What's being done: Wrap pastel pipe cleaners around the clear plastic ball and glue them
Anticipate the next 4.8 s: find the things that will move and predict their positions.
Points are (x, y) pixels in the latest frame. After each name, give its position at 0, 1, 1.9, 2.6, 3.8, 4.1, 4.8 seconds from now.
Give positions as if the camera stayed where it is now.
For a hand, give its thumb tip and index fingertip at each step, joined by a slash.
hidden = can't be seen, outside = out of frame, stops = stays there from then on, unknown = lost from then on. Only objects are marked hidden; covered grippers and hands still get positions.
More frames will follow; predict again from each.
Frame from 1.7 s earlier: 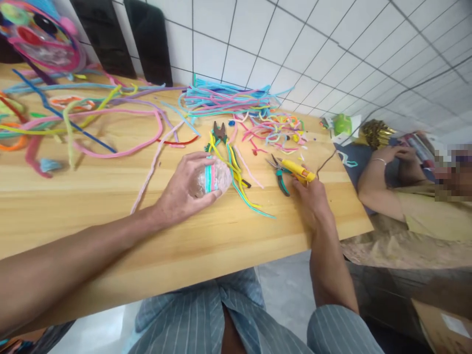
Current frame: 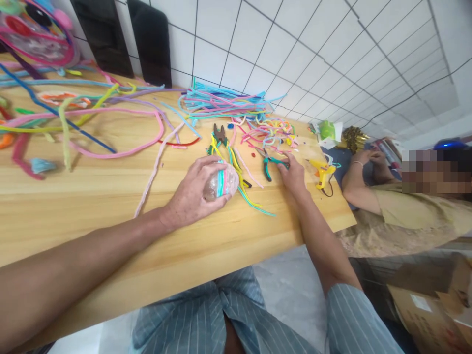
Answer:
right hand: (277, 165)/(279, 153) (307, 171)/(299, 175) (336, 183)/(320, 192) (323, 161)/(312, 177) (308, 163)/(302, 172) (309, 160)/(304, 173) (316, 174)/(324, 176)

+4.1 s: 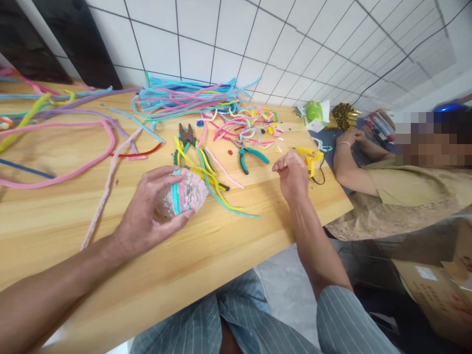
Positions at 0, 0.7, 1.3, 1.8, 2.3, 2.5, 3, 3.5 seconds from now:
yellow hot glue gun: (311, 158) (310, 155) (303, 162) (284, 174) (245, 190) (234, 198) (245, 199) (238, 207)
right hand: (287, 151)/(286, 165) (305, 161)/(313, 162) (309, 163)/(307, 153) (303, 171)/(293, 155) (252, 180)/(240, 161) (237, 193)/(225, 172) (238, 199)/(227, 184) (233, 208)/(221, 193)

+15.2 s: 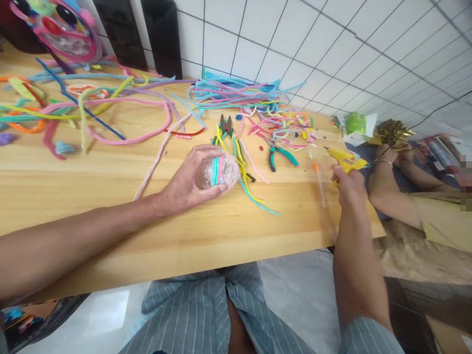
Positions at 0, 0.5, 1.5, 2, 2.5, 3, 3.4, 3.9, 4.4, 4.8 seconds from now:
clear plastic ball wrapped with pipe cleaners: (218, 171) (221, 180) (225, 187) (217, 174) (220, 174) (218, 170) stops
yellow hot glue gun: (345, 160) (340, 166) (329, 166) stops
teal-handled needle-nose pliers: (277, 152) (277, 152) (279, 160) (270, 165) (265, 174) (258, 187) (255, 186) (255, 186) stops
left hand: (225, 189)/(224, 156) (227, 196)/(229, 163) (228, 205)/(234, 172) (226, 192)/(225, 157) stops
right hand: (334, 159)/(335, 173) (331, 169)/(334, 171) (278, 168)/(278, 163) (272, 175)/(267, 163) (269, 181)/(264, 164) (261, 192)/(252, 181) (258, 190)/(249, 180) (255, 188)/(246, 178) (255, 188)/(245, 178) (254, 189)/(242, 178)

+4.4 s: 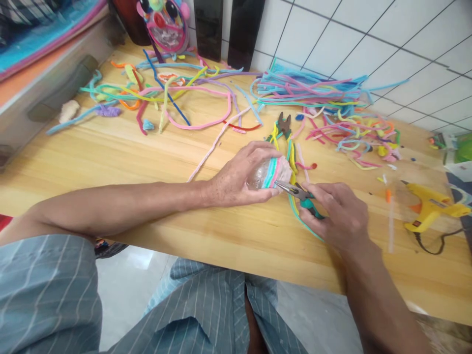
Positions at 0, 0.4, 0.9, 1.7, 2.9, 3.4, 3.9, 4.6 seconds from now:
clear plastic ball wrapped with pipe cleaners: (271, 173) (271, 173) (270, 173) (271, 173) (279, 212) (274, 190) (273, 189) (275, 200)
teal-handled needle-nose pliers: (305, 199) (306, 199) (305, 199) (304, 201) (359, 184) (362, 187) stops
bunch of yellow and teal pipe cleaners: (294, 174) (294, 174) (294, 174) (294, 174) (294, 174) (294, 174) (294, 174) (301, 151)
left hand: (275, 195)/(286, 158) (275, 195)/(287, 159) (274, 195)/(286, 159) (275, 197)/(286, 159) (277, 225)/(297, 200) (276, 194)/(280, 171) (278, 191)/(281, 169) (279, 207)/(287, 185)
right hand: (303, 202)/(296, 188) (303, 203)/(294, 187) (303, 200)/(296, 184) (300, 203)/(291, 186) (341, 181)/(345, 174) (332, 171)/(327, 173) unknown

